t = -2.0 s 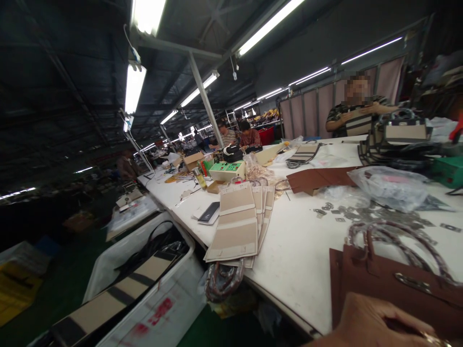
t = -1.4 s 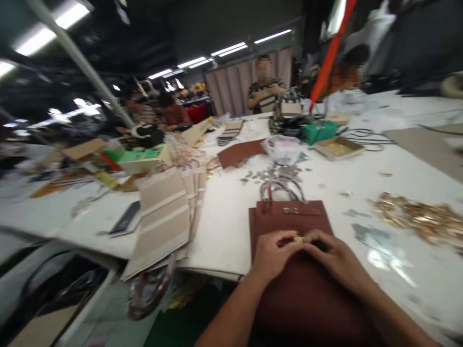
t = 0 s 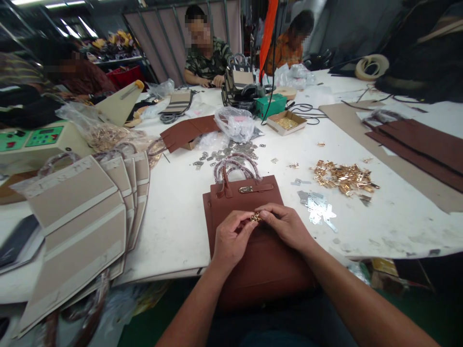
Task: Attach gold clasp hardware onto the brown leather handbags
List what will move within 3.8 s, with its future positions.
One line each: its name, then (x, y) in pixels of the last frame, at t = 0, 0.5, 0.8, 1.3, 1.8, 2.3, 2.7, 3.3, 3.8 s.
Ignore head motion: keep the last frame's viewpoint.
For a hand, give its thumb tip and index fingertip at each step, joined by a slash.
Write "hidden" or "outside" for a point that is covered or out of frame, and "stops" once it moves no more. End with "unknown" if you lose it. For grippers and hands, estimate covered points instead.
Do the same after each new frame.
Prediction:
brown leather handbag panel with beige lining: (257, 248) (257, 248) (249, 249) (258, 244) (261, 243) stops
small gold clasp piece: (255, 217) (252, 214) (239, 193) (263, 194) (257, 190) (251, 188) (249, 189) stops
left hand: (254, 222)/(255, 217) (225, 215)/(208, 199) (222, 207)/(198, 191) (230, 202)/(232, 194) (225, 200)/(236, 198) stops
right hand: (260, 215)/(256, 214) (255, 216)/(252, 213) (241, 199)/(239, 195) (266, 199)/(265, 200) (258, 194)/(252, 191) (255, 191)/(249, 188) (252, 191)/(247, 190) stops

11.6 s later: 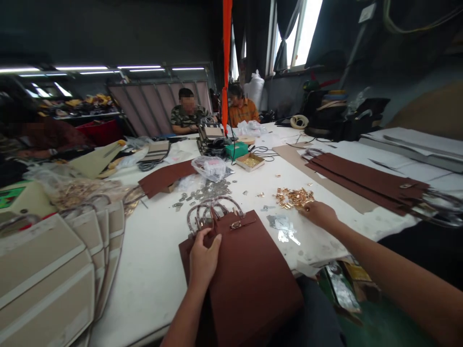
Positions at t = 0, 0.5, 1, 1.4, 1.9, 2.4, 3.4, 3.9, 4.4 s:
brown leather handbag panel with beige lining: (250, 270) (246, 279) (240, 286) (234, 282) (233, 281) (231, 279) (237, 270) (245, 258) (248, 265)
small gold clasp piece: (302, 209) (240, 248) (214, 240) (209, 238) (210, 240) (208, 237) (210, 230) stops
left hand: (216, 236)/(210, 231) (205, 233)/(205, 232) (197, 244)/(205, 239) (197, 245)/(204, 238) (198, 245)/(205, 240) (199, 243)/(206, 239) (201, 233)/(202, 233) (213, 228)/(200, 215) (237, 222)/(235, 219)
right hand: (301, 211)/(304, 214) (246, 243)/(245, 247) (212, 242)/(218, 243) (208, 241)/(215, 242) (209, 244)/(216, 247) (210, 245)/(209, 241) (227, 240)/(224, 230) (312, 208)/(312, 208) (320, 206)/(313, 205)

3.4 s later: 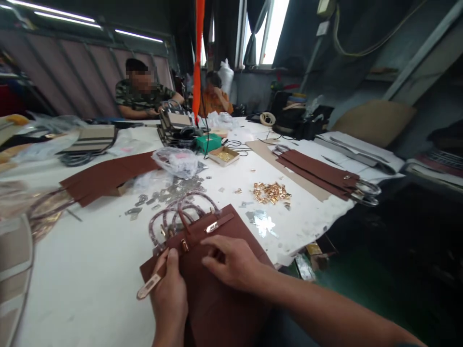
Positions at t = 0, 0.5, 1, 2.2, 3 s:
brown leather handbag panel with beige lining: (221, 284) (233, 271) (233, 276) (230, 281) outside
small gold clasp piece: hidden (288, 200) (288, 197) (238, 203) (251, 241)
left hand: (172, 249)/(172, 247) (190, 241)/(171, 227) (218, 227)/(216, 224) (224, 216)/(212, 207) (239, 252)/(234, 254)
right hand: (209, 253)/(204, 240) (287, 203)/(286, 203) (294, 200)/(288, 199) (243, 203)/(241, 207) (259, 244)/(252, 243)

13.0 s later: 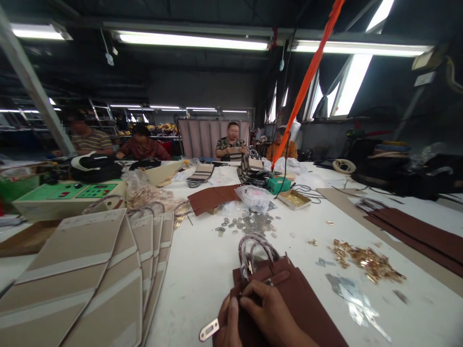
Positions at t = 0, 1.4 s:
right hand: (244, 299)/(244, 305) (306, 310)/(300, 302)

